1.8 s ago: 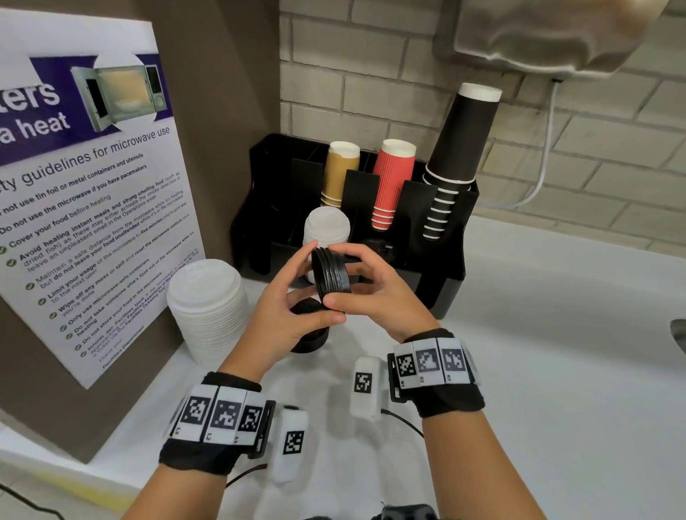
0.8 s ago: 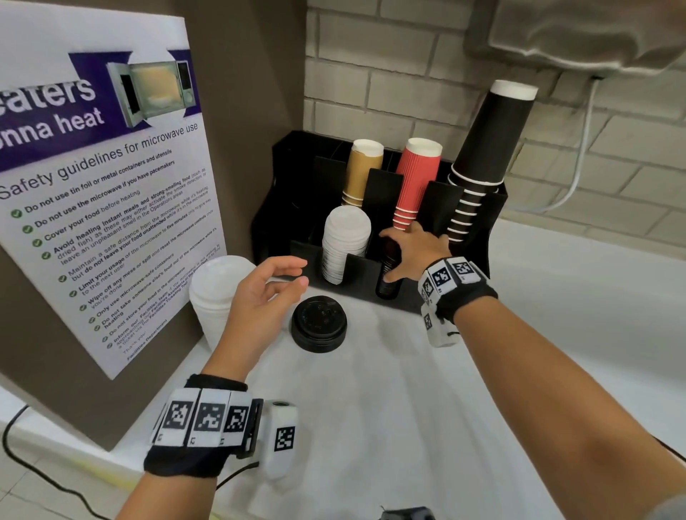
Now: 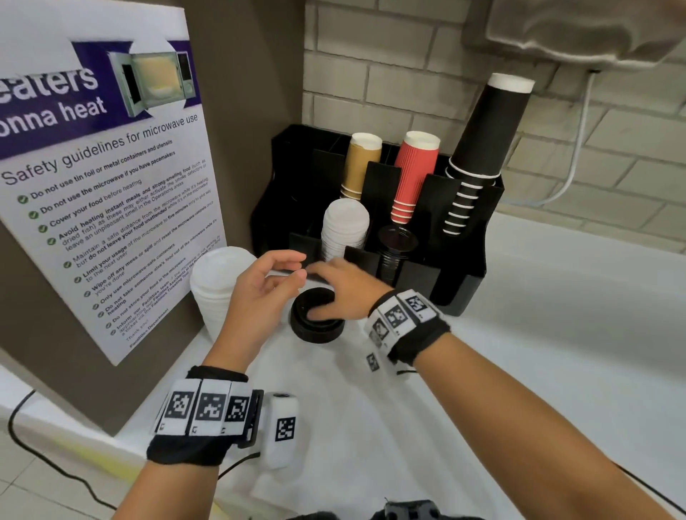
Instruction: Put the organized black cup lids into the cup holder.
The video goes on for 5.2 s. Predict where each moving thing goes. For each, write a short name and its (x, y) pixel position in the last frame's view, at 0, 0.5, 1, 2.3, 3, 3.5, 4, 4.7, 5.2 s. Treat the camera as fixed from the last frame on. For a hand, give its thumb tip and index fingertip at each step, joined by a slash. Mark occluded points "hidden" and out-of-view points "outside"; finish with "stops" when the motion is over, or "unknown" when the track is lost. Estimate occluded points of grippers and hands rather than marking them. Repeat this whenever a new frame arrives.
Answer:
small stack of black lids: (313, 308) (312, 293) (338, 272) (388, 236) (386, 246) (399, 236) (399, 236) (399, 236) hidden
small stack of black lids: (317, 330) (317, 330) (317, 330) (317, 330) (317, 330) (303, 324) (348, 282) (366, 281) (411, 201)
left hand: (301, 272)/(305, 256) (299, 275)/(303, 259) (352, 312)/(333, 234) (303, 277)/(305, 259) (310, 279)/(313, 261) (315, 281)/(319, 265) (361, 315)/(334, 242) (376, 328)/(353, 245) (324, 291)/(326, 273)
right hand: (309, 313)/(306, 268) (306, 323)/(306, 270) (335, 296)/(336, 247) (389, 260)/(386, 216) (392, 280)/(384, 217) (302, 355)/(296, 303) (334, 297)/(332, 246) (353, 304)/(358, 250) (400, 223)/(406, 181)

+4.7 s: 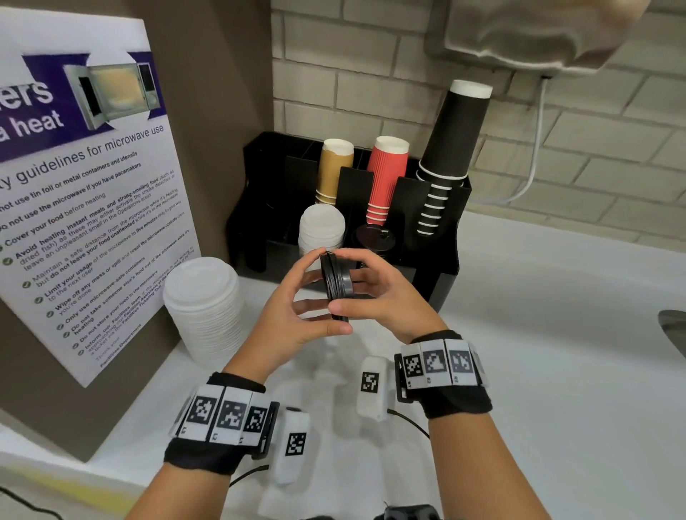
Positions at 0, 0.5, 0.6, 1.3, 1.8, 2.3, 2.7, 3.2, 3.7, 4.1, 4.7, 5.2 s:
small stack of black lids: (337, 284) (382, 204) (374, 218) (360, 241) (375, 234) stops
stack of large white lids: (206, 309) (206, 309) (206, 309) (206, 309) (226, 306) (247, 303) (356, 295) (368, 298) (364, 308) stops
small bunch of white lids: hidden hidden hidden hidden hidden hidden hidden hidden (359, 270) (352, 246) (358, 253) (425, 238)
left hand: (354, 330)/(327, 249) (301, 297)/(303, 278) (302, 299)/(302, 281) (315, 298)/(320, 284) (238, 248)/(254, 228) (240, 283)/(255, 263) (344, 282)/(359, 265) (324, 266)/(345, 251) (313, 291)/(327, 278) (334, 250)/(336, 223) (339, 255)/(343, 224) (294, 257)/(303, 246)
right hand: (331, 308)/(333, 254) (374, 226)/(378, 185) (373, 241)/(366, 199) (363, 265)/(372, 218) (290, 274)/(292, 218) (242, 323)/(248, 261) (335, 309)/(355, 257) (363, 299)/(368, 236) (355, 296)/(344, 249) (344, 275)/(334, 216) (349, 286)/(338, 218) (420, 264)/(438, 220)

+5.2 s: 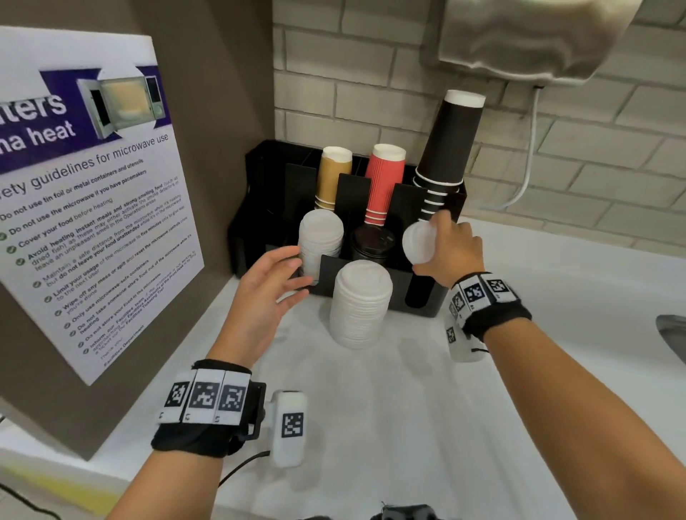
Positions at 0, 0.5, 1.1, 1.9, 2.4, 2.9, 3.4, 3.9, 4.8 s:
small bunch of white lids: (420, 242) (417, 269) (414, 298) (417, 289) (417, 289) (417, 289) (417, 289) (417, 289) hidden
small bunch of white lids: hidden hidden hidden (353, 279) (335, 260) (341, 274) (349, 276) (396, 246) (408, 276)
left hand: (293, 260)/(301, 249) (281, 268)/(290, 258) (277, 269)/(286, 259) (293, 280)/(301, 271) (346, 298)/(307, 237) (352, 303)/(325, 238) (361, 313)/(334, 241) (337, 297)/(312, 236) (291, 284)/(296, 269)
right hand: (416, 268)/(434, 225) (414, 297)/(412, 260) (411, 294)/(417, 277) (343, 303)/(356, 261) (324, 275)/(339, 234) (349, 279)/(344, 263) (344, 302)/(357, 273) (386, 263)/(405, 230) (412, 300)/(415, 267)

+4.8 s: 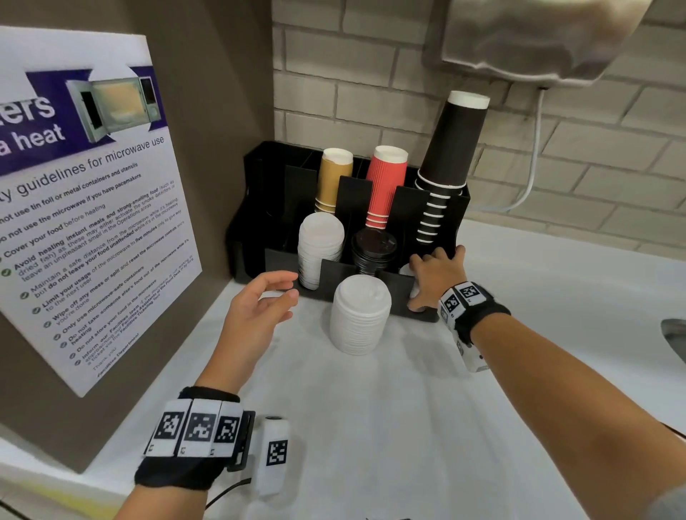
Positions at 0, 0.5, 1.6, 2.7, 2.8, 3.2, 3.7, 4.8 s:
small bunch of white lids: (411, 281) (414, 288) (424, 288) stops
small bunch of white lids: hidden hidden (344, 282) (357, 312) (358, 312) (361, 306) (436, 240) (417, 258)
left hand: (290, 291)/(295, 275) (288, 291)/(294, 275) (352, 314)/(322, 251) (365, 339)/(341, 260) (366, 339)/(341, 260) (374, 341)/(344, 257) (318, 305)/(303, 260) (305, 298)/(301, 271)
right hand: (414, 305)/(417, 271) (418, 306)/(415, 280) (333, 287)/(351, 252) (362, 301)/(357, 260) (363, 303)/(358, 261) (351, 321)/(364, 265) (423, 259)/(437, 221) (417, 286)/(405, 250)

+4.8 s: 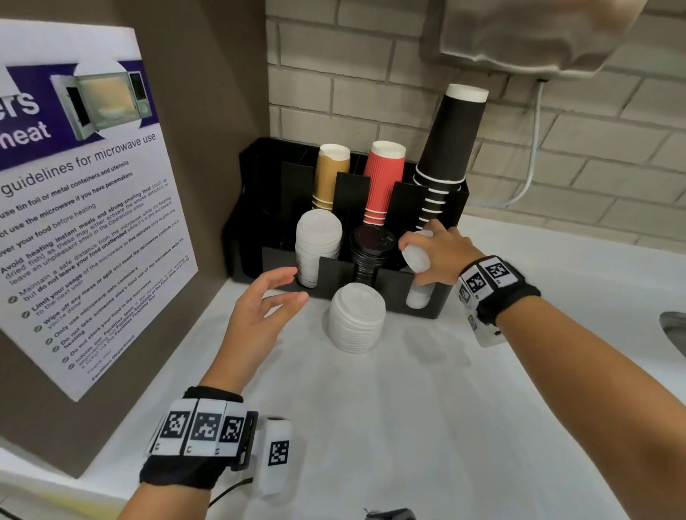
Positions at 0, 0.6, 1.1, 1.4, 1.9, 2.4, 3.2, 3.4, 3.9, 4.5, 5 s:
small bunch of white lids: (417, 255) (413, 271) (418, 281) (418, 281) (418, 281) (418, 281) (418, 281) (418, 281) (418, 281) (418, 281) hidden
small bunch of white lids: hidden hidden hidden (349, 304) (346, 284) (330, 310) (341, 315) (341, 309) (421, 231) (418, 260) (411, 265)
left hand: (303, 297)/(299, 270) (303, 292)/(302, 272) (296, 291)/(298, 272) (301, 293)/(304, 273) (309, 303)/(302, 274) (351, 332)/(329, 262) (350, 342)/(332, 259) (357, 336)/(333, 254) (329, 307)/(318, 268) (313, 298)/(316, 280) (318, 299)/(321, 282)
right hand: (417, 283)/(403, 247) (419, 303)/(400, 234) (415, 288)/(407, 227) (337, 314)/(344, 279) (336, 301)/(340, 256) (342, 297)/(335, 260) (352, 301)/(343, 262) (344, 308)/(341, 257) (404, 242)/(421, 205) (431, 279)/(413, 248) (418, 291)/(415, 261)

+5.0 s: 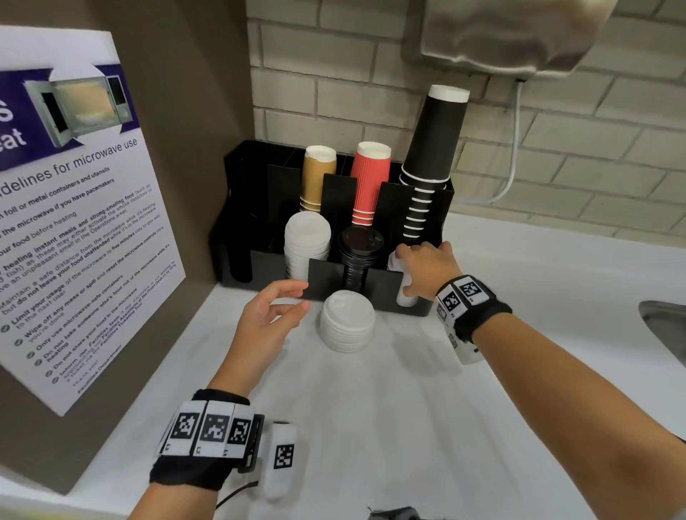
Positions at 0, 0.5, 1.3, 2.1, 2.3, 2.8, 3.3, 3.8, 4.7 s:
small bunch of white lids: hidden hidden (338, 319) (344, 305) (345, 304) (346, 307) (416, 236) (406, 255) (395, 262)
left hand: (308, 301)/(311, 284) (303, 300)/(305, 284) (290, 306)/(293, 290) (351, 337)/(330, 262) (359, 340)/(335, 264) (362, 344)/(333, 266) (296, 309)/(296, 288) stops
right hand: (407, 290)/(404, 260) (411, 289)/(399, 258) (334, 346)/(334, 304) (337, 321)/(332, 268) (345, 324)/(339, 269) (339, 329)/(345, 276) (406, 256)/(410, 212) (411, 278)/(396, 234) (381, 269)/(374, 230)

